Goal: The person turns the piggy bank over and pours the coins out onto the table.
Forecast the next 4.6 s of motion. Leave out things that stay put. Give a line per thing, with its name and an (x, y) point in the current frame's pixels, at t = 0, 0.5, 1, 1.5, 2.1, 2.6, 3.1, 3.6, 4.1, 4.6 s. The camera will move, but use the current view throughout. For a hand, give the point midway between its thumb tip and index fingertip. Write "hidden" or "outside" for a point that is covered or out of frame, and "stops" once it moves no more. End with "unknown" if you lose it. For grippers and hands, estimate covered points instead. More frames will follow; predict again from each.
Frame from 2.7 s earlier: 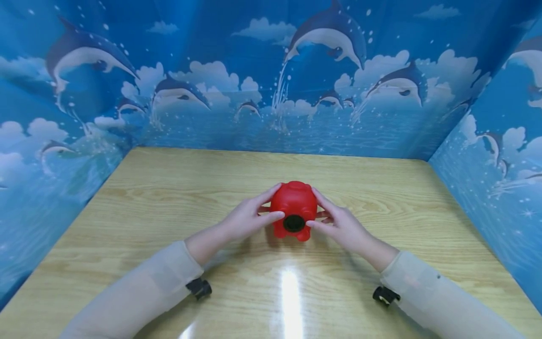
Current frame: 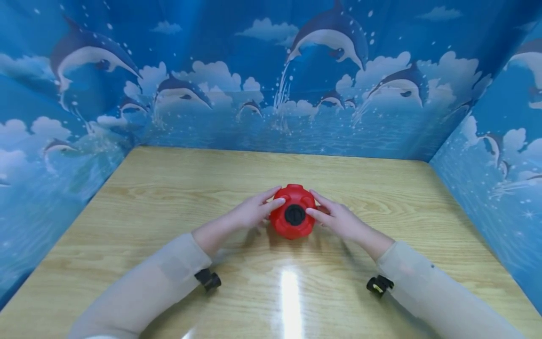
left hand: (283, 194) (284, 191) (285, 192) (284, 190) (285, 191) (290, 208) stops
right hand: (307, 201) (306, 198) (307, 198) (306, 197) (304, 198) (300, 198) (303, 198) (297, 212) (291, 214) (292, 213)

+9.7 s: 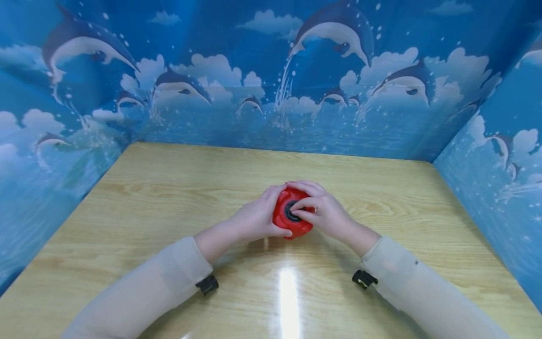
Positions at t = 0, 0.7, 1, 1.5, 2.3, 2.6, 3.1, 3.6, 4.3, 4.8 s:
round black plug: (294, 211) (294, 210) (296, 211) (300, 211) (310, 209) (316, 209) (329, 209) (344, 208) (350, 207) (354, 208)
right hand: (291, 214) (293, 212) (294, 212) (298, 213) (307, 211) (314, 211) (328, 211) (342, 209) (348, 208) (352, 209)

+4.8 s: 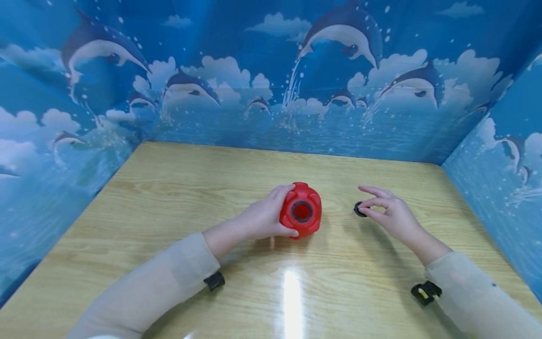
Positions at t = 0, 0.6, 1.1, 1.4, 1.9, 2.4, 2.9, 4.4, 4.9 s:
round black plug: (361, 209) (365, 210) (368, 210) (370, 210) (374, 213) (375, 213) (376, 215) stops
right hand: (359, 210) (364, 210) (367, 211) (368, 212) (372, 213) (373, 214) (374, 215) (323, 201) (313, 203)

